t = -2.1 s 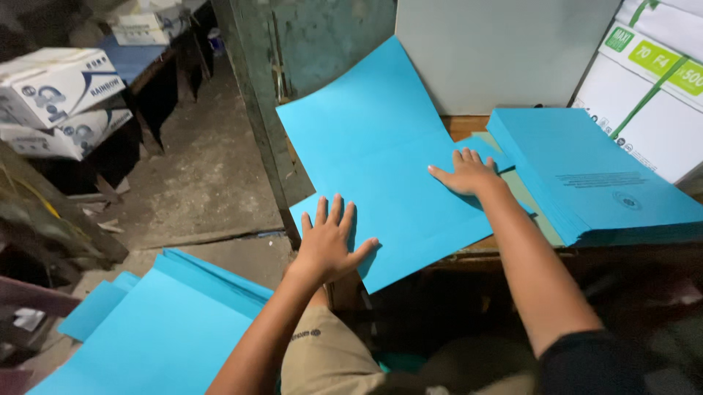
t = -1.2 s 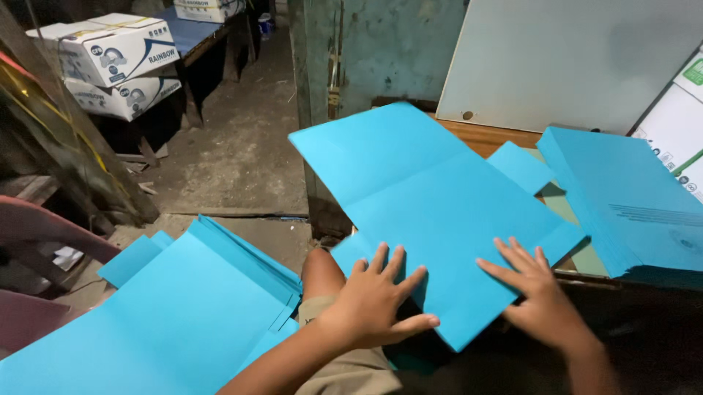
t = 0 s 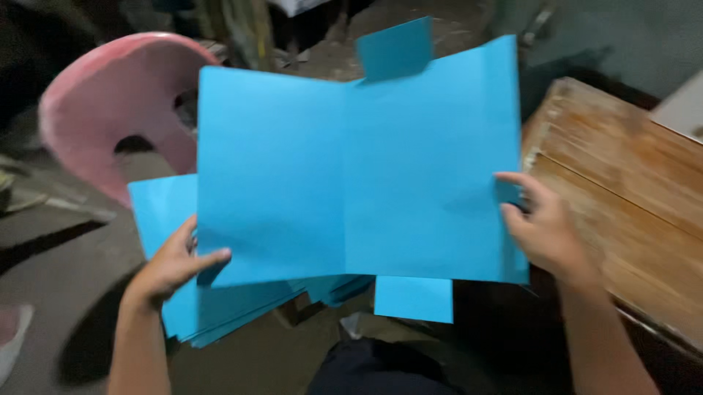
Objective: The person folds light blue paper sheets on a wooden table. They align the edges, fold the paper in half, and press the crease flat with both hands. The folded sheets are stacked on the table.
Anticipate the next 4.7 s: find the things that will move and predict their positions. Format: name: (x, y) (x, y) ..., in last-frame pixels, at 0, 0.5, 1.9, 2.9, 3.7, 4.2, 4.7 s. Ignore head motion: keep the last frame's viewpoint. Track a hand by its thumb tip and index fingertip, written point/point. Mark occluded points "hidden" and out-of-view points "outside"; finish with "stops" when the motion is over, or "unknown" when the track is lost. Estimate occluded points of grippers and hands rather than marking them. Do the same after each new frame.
light blue paper folder: (357, 176) (269, 211) (396, 222) stops
light blue paper folder: hidden hidden outside (543, 206) (571, 248) stops
left hand: (227, 252)/(196, 214) (226, 288)/(177, 271) (620, 293)/(655, 247) (553, 286)/(559, 248) (636, 315)/(643, 297) (638, 322)/(644, 294) (646, 327)/(658, 283)
right hand: (505, 206)/(493, 177) (375, 206)/(374, 178) (648, 326)/(644, 303) (669, 305)/(675, 300) (676, 305)/(672, 306) (677, 307)/(672, 307) (688, 315)/(685, 312)

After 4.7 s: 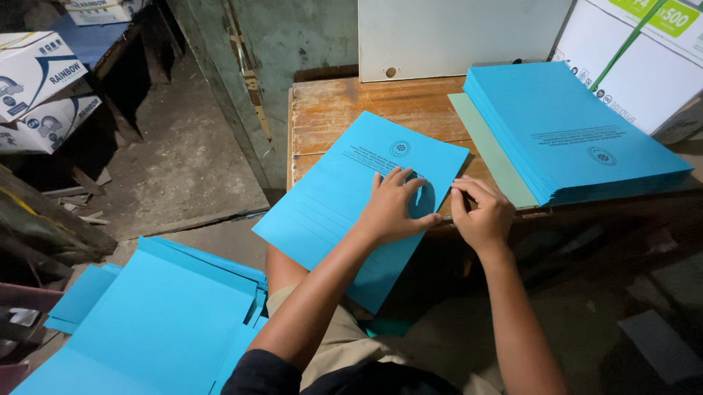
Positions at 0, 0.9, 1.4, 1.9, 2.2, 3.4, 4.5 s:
light blue paper folder: (365, 203) (360, 201) (359, 204) (349, 195) (322, 171) (320, 173) (330, 177)
left hand: (437, 218)/(426, 183) (434, 218)/(424, 185) (437, 211)/(431, 179) (323, 114)/(345, 99) (289, 174)/(283, 119) (343, 202)/(320, 168) (396, 267)/(392, 215)
right hand: (454, 188)/(452, 188) (451, 189)/(448, 187) (451, 189)/(443, 169) (447, 192)/(444, 183) (450, 192)/(443, 184) (379, 226)/(381, 214) (423, 178)/(459, 153)

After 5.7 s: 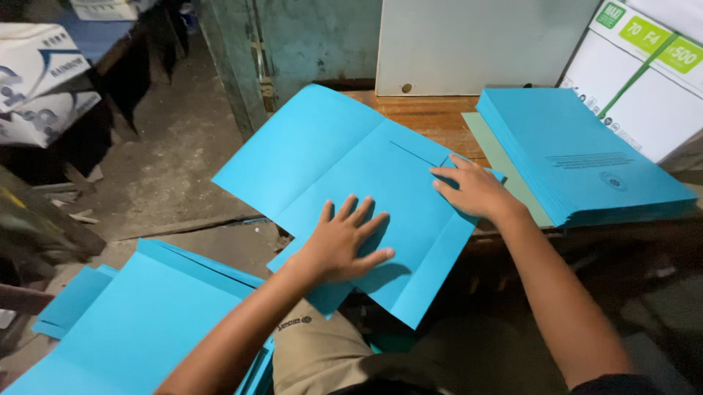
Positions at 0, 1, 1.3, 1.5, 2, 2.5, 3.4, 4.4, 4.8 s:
light blue paper folder: (357, 192) (353, 183) (352, 183) (360, 187) (364, 183) (359, 188) (367, 176) (359, 163) (364, 157)
left hand: (390, 256)/(384, 215) (397, 255)/(393, 206) (398, 254)/(394, 206) (384, 255)/(380, 210) (414, 258)/(405, 212) (398, 252)/(384, 209) (403, 226)/(387, 192) (461, 286)/(438, 223) (435, 310)/(436, 246)
right hand: (436, 184)/(432, 174) (384, 146)/(395, 129) (382, 148)/(398, 131) (404, 135)/(427, 126) (378, 148)/(393, 131) (373, 149)/(393, 132) (402, 157)/(425, 137) (437, 177)/(462, 158) (431, 196)/(450, 170)

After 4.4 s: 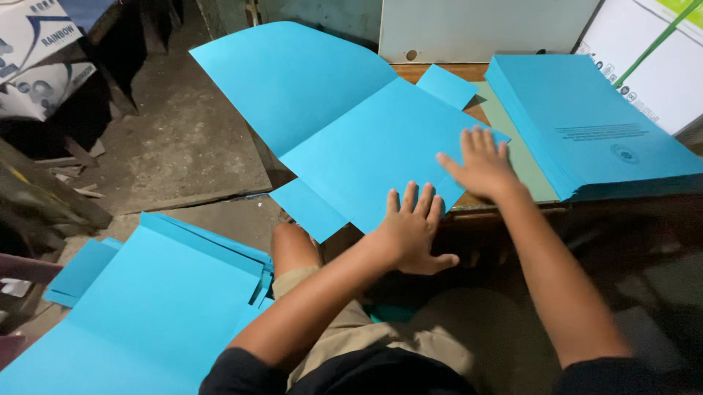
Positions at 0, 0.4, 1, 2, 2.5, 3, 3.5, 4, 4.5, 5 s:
light blue paper folder: (357, 137) (364, 131) (344, 174) (337, 195) (68, 339) outside (98, 382) (192, 331) stops
light blue paper folder: (588, 121) (588, 121) (588, 121) (588, 121) (588, 121) (588, 121) (588, 121) (588, 121) (608, 116) (395, 135)
left hand: (458, 262)/(438, 200) (431, 286)/(435, 223) (251, 162)/(206, 145) (242, 167)/(231, 160) outside outside outside (332, 220)/(318, 188) (462, 182)/(453, 142) (464, 187)/(468, 143)
right hand: (438, 152)/(465, 132) (431, 172)/(452, 145) (436, 204)/(432, 174) (481, 239)/(507, 184) (345, 228)/(335, 180) (224, 257)/(203, 249) (234, 312)/(216, 294) (323, 195)/(323, 182) (530, 154)/(564, 143) (487, 150)/(482, 142)

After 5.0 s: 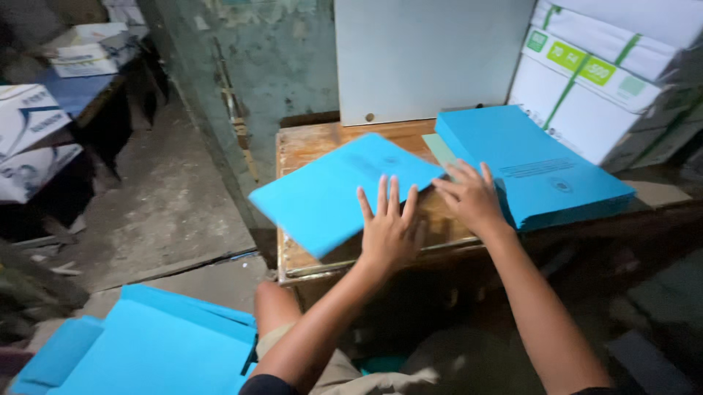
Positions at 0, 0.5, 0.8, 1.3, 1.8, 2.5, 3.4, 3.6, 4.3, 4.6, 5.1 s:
light blue paper folder: (346, 189) (338, 202) (349, 205) (349, 208) (345, 212) (376, 215) (333, 218) (324, 216) (335, 195) stops
left hand: (421, 226)/(416, 188) (414, 243)/(403, 208) (389, 280)/(366, 243) (353, 298)/(358, 276) (348, 288)/(353, 271) (343, 235)/(367, 239) (351, 263)/(346, 237) (354, 261)/(343, 232) (358, 215)/(335, 192) (360, 235)/(336, 195) (338, 223)/(345, 211)

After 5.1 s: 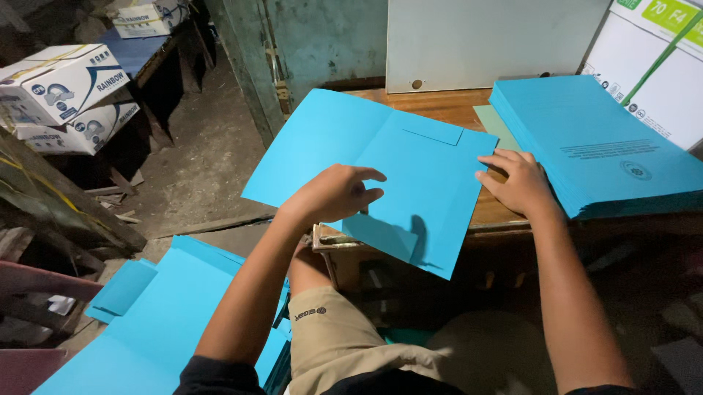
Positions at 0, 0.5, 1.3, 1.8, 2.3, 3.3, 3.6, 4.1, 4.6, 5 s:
light blue paper folder: (373, 170) (372, 180) (369, 181) (376, 184) (363, 171) (367, 171) stops
left hand: (375, 195)/(384, 183) (382, 273)/(387, 212) (392, 260)/(390, 210) (404, 245)/(388, 206) (465, 237)/(450, 188) (446, 209)/(440, 181) (460, 240)/(462, 206) (455, 286)/(454, 242) (490, 244)/(473, 197) (482, 296)/(465, 232)
right hand: (478, 175)/(478, 163) (478, 177)/(479, 164) (463, 181)/(459, 185) (475, 206)/(478, 190) (445, 161)/(462, 153) (450, 214)/(452, 186) (471, 178)/(459, 162) (458, 154)/(457, 140) (465, 164)/(464, 149) (460, 137)/(464, 126)

